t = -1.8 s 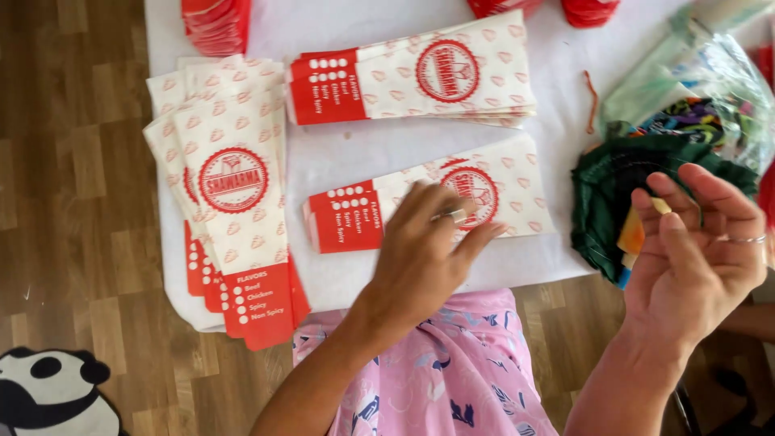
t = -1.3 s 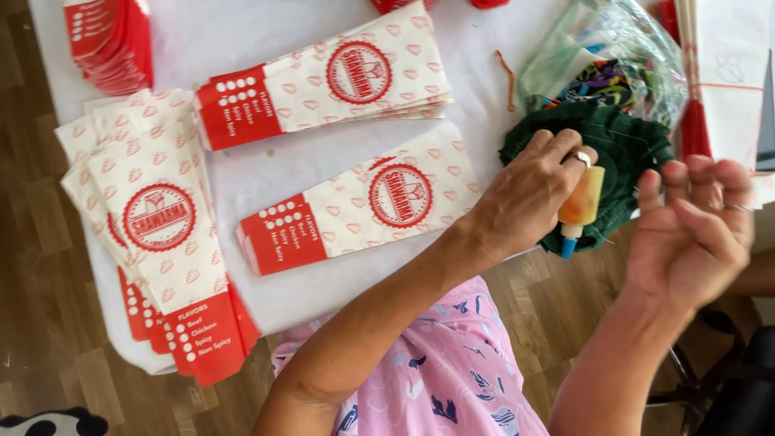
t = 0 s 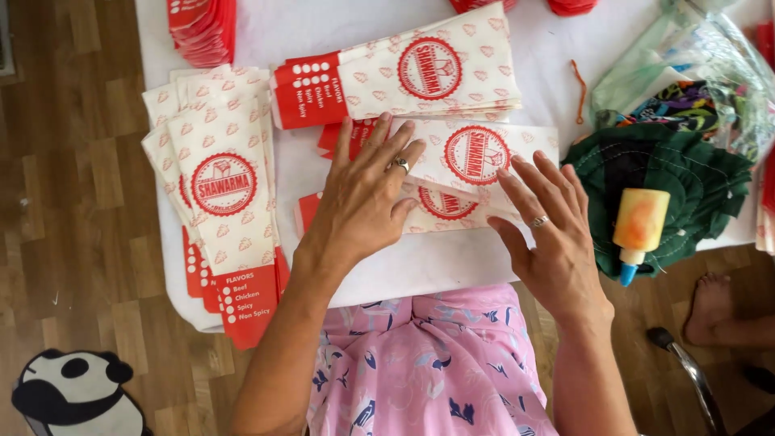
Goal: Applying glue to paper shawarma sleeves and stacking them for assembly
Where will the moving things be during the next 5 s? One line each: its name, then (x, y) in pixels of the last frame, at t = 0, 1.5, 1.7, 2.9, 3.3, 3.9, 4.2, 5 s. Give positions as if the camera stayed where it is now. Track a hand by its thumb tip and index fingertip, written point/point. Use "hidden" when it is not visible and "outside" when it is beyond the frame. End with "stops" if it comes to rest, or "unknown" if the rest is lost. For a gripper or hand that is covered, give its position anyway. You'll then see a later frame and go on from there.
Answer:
yellow glue bottle with blue nozzle: (639, 228) (695, 242) (677, 243) (660, 234) (666, 236) (601, 226) (591, 227) (377, 247)
red and white shawarma sleeve: (414, 214) (424, 214) (423, 218) (422, 215) (423, 219) (423, 219) (425, 218) (436, 226)
left hand: (410, 199)/(418, 143) (415, 220)/(420, 209) (407, 210)/(408, 188) (402, 246)/(413, 227) (415, 222)/(402, 224) (411, 198)/(399, 201) (415, 195)/(401, 200) (419, 197)/(399, 209)
right hand: (489, 220)/(500, 173) (723, 236)/(737, 213) (703, 236)/(719, 213) (685, 234)/(698, 218) (681, 238)/(714, 224) (605, 228)/(642, 228) (595, 230)/(635, 226) (373, 262)/(396, 234)

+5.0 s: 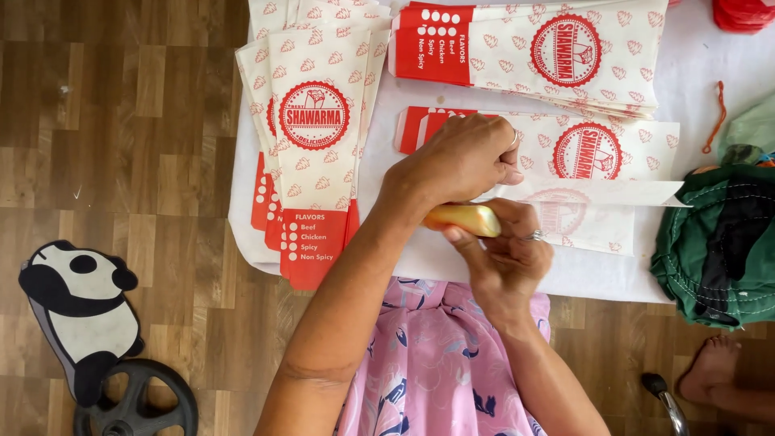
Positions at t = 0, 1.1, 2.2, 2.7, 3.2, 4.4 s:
yellow glue bottle with blue nozzle: (460, 219) outside stops
round green and grey cloth pad: (727, 246) (727, 246) (727, 246) (727, 246) (727, 246) (765, 251)
red and white shawarma sleeve: (523, 212) (505, 201) (506, 206) (506, 208) (499, 203) (487, 203)
left hand: (512, 176)/(489, 184) (447, 230)/(459, 215) (455, 217)/(461, 213) (461, 221)/(463, 212) (487, 269)/(496, 225) (718, 220)/(746, 186)
right hand: (450, 233)/(484, 210) outside (621, 237)/(607, 242) (617, 244)/(605, 243) (637, 276)/(646, 243) (673, 346)/(708, 327)

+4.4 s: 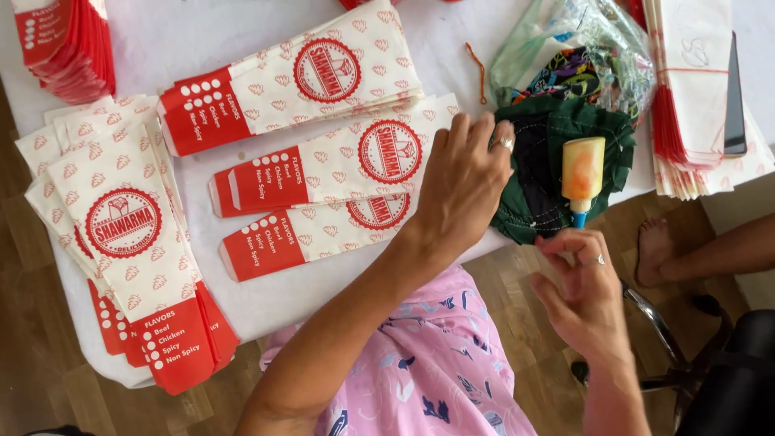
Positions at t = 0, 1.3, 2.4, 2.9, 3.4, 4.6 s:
yellow glue bottle with blue nozzle: (582, 174) hidden (532, 177) (536, 186) stops
round green and grey cloth pad: (561, 167) (590, 122) (573, 147) stops
red and white shawarma sleeve: (344, 225) (344, 225) (351, 224) (357, 223) (357, 224) (360, 218)
left hand: (507, 163)/(504, 129) (580, 200)/(604, 183) (302, 268)/(302, 255) (302, 256)/(303, 256) (304, 258)/(305, 256) (336, 229)/(316, 193)

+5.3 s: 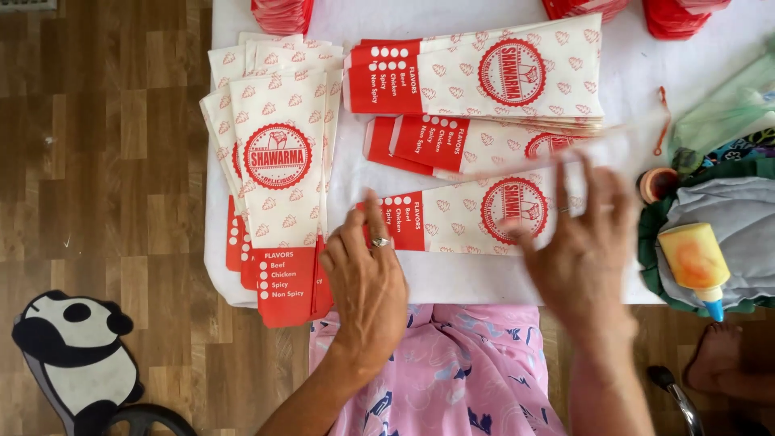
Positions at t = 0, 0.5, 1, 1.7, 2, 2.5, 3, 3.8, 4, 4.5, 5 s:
yellow glue bottle with blue nozzle: (695, 263) (695, 263) (695, 263) (695, 263) (695, 263) (687, 266) (752, 285) (684, 270) (695, 272) (629, 269) (453, 269)
red and white shawarma sleeve: (477, 216) (477, 220) (478, 226) (273, 208) (270, 201) stops
red and white shawarma sleeve: (527, 148) (530, 153) (519, 163) (516, 173) (497, 233) (501, 233) (503, 227) (507, 228) (507, 229) (506, 233) (500, 235)
left hand: (394, 241)/(376, 198) (444, 246)/(439, 212) (482, 306)/(457, 222) (261, 255)/(239, 239) (291, 243)/(289, 226) (446, 271)/(453, 253) (458, 255)/(447, 250) (448, 237)/(441, 242) (449, 233)/(439, 239) (447, 235)/(443, 234) (435, 225)/(438, 232)
right hand: (501, 217)/(555, 177) (544, 206)/(574, 178) (538, 292)/(594, 228) (541, 222)/(541, 189) (552, 273)/(543, 252) (693, 275)/(733, 253) (766, 303)/outside (690, 273)/(717, 275) (705, 274)/(735, 275) (635, 275)/(659, 269) (452, 282)/(468, 256)

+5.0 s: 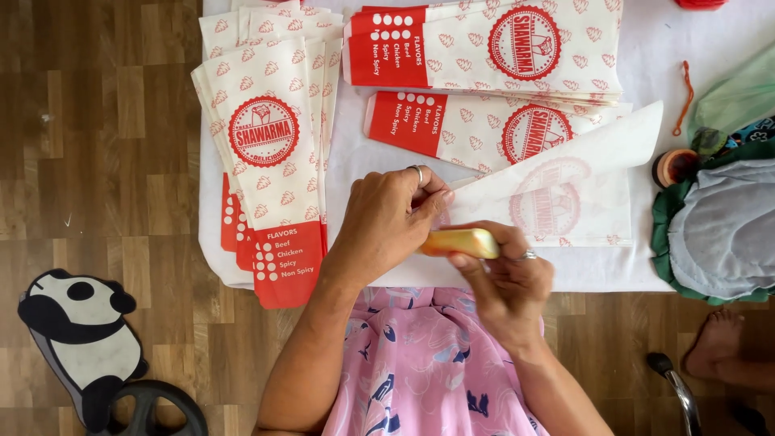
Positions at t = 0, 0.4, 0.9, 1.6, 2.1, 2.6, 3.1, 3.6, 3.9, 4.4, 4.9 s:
yellow glue bottle with blue nozzle: (458, 242) (713, 247) (760, 249) stops
red and white shawarma sleeve: (509, 206) (510, 204) (509, 201) (505, 198) (510, 198) (505, 200) (509, 202) (505, 203) (503, 197) (502, 198) (490, 210)
left hand: (440, 196)/(443, 203) (458, 231)/(454, 229) (448, 249)/(456, 235) (450, 240)/(458, 232) (443, 258)/(459, 234) (456, 258)/(456, 235) (479, 216)/(471, 178) (412, 239)/(396, 190) (436, 231)/(442, 172) (483, 261)/(462, 190) (459, 289)/(475, 227)
right hand: (456, 256)/(473, 230) (750, 239)/(772, 232) (766, 241)/outside (593, 242)/(591, 236) (592, 244)/(585, 234) (607, 226)/(617, 252) (524, 228)/(599, 149) (524, 245)/(604, 150) (522, 250)/(601, 143) (536, 238)/(587, 147) (580, 277)/(644, 206)

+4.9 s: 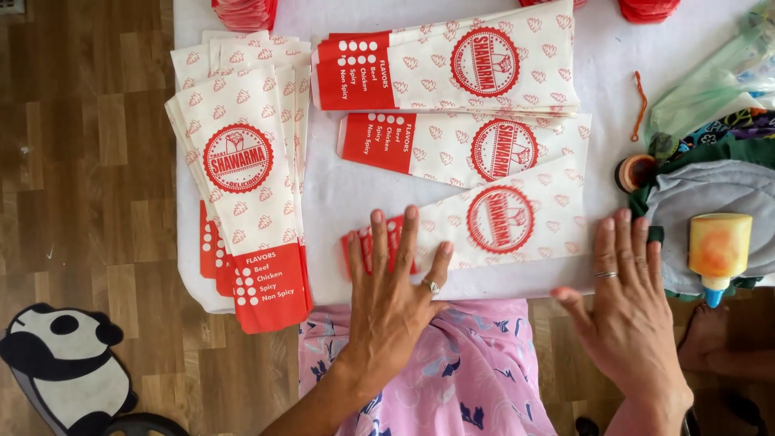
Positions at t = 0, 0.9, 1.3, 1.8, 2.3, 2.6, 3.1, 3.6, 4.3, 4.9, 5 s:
yellow glue bottle with blue nozzle: (719, 251) (719, 251) (723, 248) (752, 268) (619, 248) (685, 250) (556, 249) (430, 250) (723, 254) stops
red and white shawarma sleeve: (465, 228) (254, 208) stops
red and white shawarma sleeve: (467, 147) (479, 204) (483, 214) (484, 207) (482, 213) (482, 214) (483, 219) (480, 220) (478, 218) (470, 212) (469, 212)
left hand: (441, 306)/(450, 246) (339, 231)/(338, 213) (424, 261)/(438, 240) (430, 239)/(426, 240) (425, 226)/(421, 228) (426, 226)/(419, 227) (423, 222)/(418, 225) (405, 217)/(413, 222) (421, 266)/(430, 250) (410, 257)/(421, 243) (410, 257)/(419, 246)
right hand: (553, 290)/(607, 220) (540, 235)/(531, 228) (700, 241)/(722, 229) (766, 273)/(760, 254) (622, 258)/(659, 239) (690, 253)/(733, 251) (558, 262)/(589, 237) (439, 262)/(458, 233) (727, 244)/(767, 240) (549, 253)/(546, 246) (548, 249)/(544, 244)

